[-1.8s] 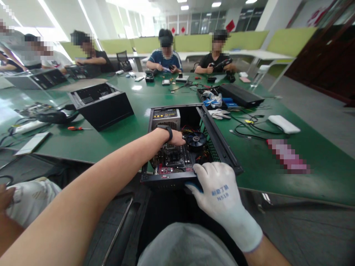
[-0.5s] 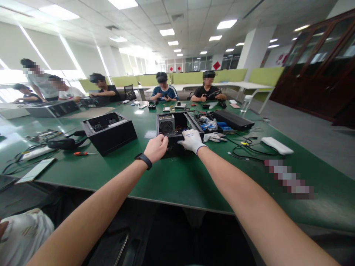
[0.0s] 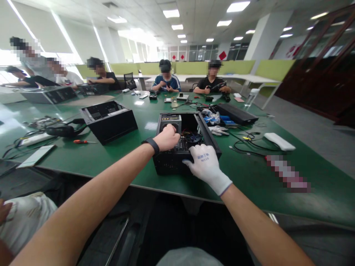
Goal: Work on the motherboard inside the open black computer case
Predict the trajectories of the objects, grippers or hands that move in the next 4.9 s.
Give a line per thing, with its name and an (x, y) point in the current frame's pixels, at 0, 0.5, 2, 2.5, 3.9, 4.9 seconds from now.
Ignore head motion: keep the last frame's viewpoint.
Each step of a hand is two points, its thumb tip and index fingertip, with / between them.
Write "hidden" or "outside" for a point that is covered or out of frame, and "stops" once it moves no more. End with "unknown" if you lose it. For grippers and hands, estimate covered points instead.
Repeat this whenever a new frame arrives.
open black computer case with motherboard: (185, 143) (190, 164) stops
left hand: (176, 135)/(175, 132) (177, 161)/(180, 158) (184, 170)/(181, 161) (181, 169)/(178, 161) (186, 172)/(182, 160) (186, 170)/(180, 159)
right hand: (184, 160)/(192, 154) (195, 201)/(203, 193) stops

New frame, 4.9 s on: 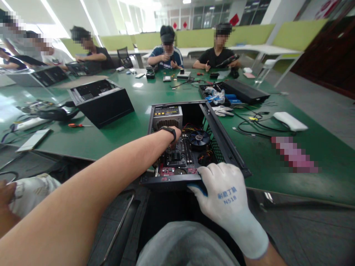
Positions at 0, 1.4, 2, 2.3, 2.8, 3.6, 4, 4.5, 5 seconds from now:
open black computer case with motherboard: (189, 145) (188, 146) (182, 109) (179, 101) (182, 114) (190, 149) stops
right hand: (193, 183)/(200, 176) (192, 181)/(200, 174) (182, 117)/(189, 111) (183, 108)/(186, 102) (183, 127)/(190, 122) (196, 190)/(201, 182) stops

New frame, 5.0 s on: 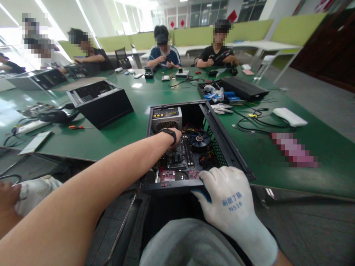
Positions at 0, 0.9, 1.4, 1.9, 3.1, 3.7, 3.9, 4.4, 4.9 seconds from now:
open black computer case with motherboard: (189, 146) (189, 146) (189, 146) (188, 146) (188, 147) (179, 109) (177, 101) (178, 100) (182, 116)
left hand: (185, 151)/(180, 143) (170, 151)/(174, 143) (170, 151)/(174, 143) (170, 151)/(174, 144) (187, 135)/(180, 138) (167, 102)/(167, 113) (163, 108)/(163, 119) (161, 112)/(157, 121) (167, 102)/(166, 110)
right hand: (196, 188)/(200, 179) (196, 187)/(202, 179) (196, 188)/(202, 180) (195, 187)/(202, 179) (196, 186)/(202, 179) (181, 119)/(187, 112) (181, 108)/(184, 101) (183, 108)/(185, 101) (184, 130)/(191, 125)

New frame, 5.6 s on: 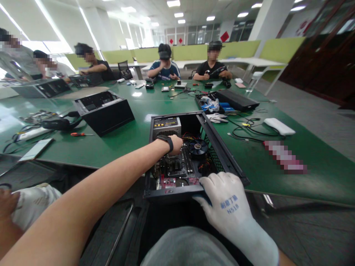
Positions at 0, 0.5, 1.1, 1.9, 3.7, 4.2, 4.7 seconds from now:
open black computer case with motherboard: (189, 156) (188, 155) (188, 155) (188, 155) (188, 154) (188, 155) (183, 134)
left hand: (179, 154)/(177, 149) (172, 161)/(174, 153) (183, 158)/(178, 150) (188, 157)/(180, 150) (187, 147)/(178, 148) (185, 143)/(182, 144) (178, 115)/(177, 121)
right hand: (197, 193)/(200, 184) (197, 194)/(202, 186) (197, 194)/(201, 186) (196, 194)/(201, 185) (196, 194)/(202, 186) (191, 194)/(202, 187) (184, 147)/(195, 142)

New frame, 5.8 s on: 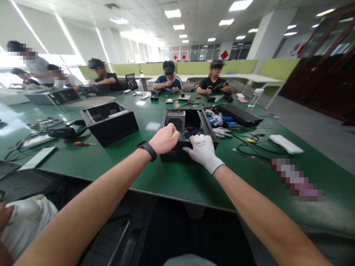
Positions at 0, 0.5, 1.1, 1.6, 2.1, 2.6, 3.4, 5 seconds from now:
open black computer case with motherboard: (187, 135) (193, 167) (196, 177) stops
left hand: (176, 132)/(176, 135) (182, 162)/(183, 154) (174, 176)/(178, 166) stops
right hand: (184, 148)/(193, 143) (198, 205)/(208, 198) (202, 225)/(211, 216) stops

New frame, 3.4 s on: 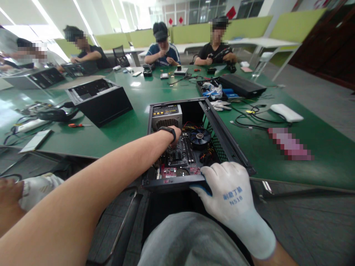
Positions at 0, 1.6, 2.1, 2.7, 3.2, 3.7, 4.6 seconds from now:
open black computer case with motherboard: (190, 143) (190, 144) (190, 143) (182, 110) (178, 98) (184, 116) (190, 143)
right hand: (194, 183)/(204, 177) (193, 183)/(204, 177) (190, 180)/(206, 177) (183, 119)/(193, 115) (183, 105)/(186, 98) (183, 130)/(193, 126) (195, 182)/(205, 174)

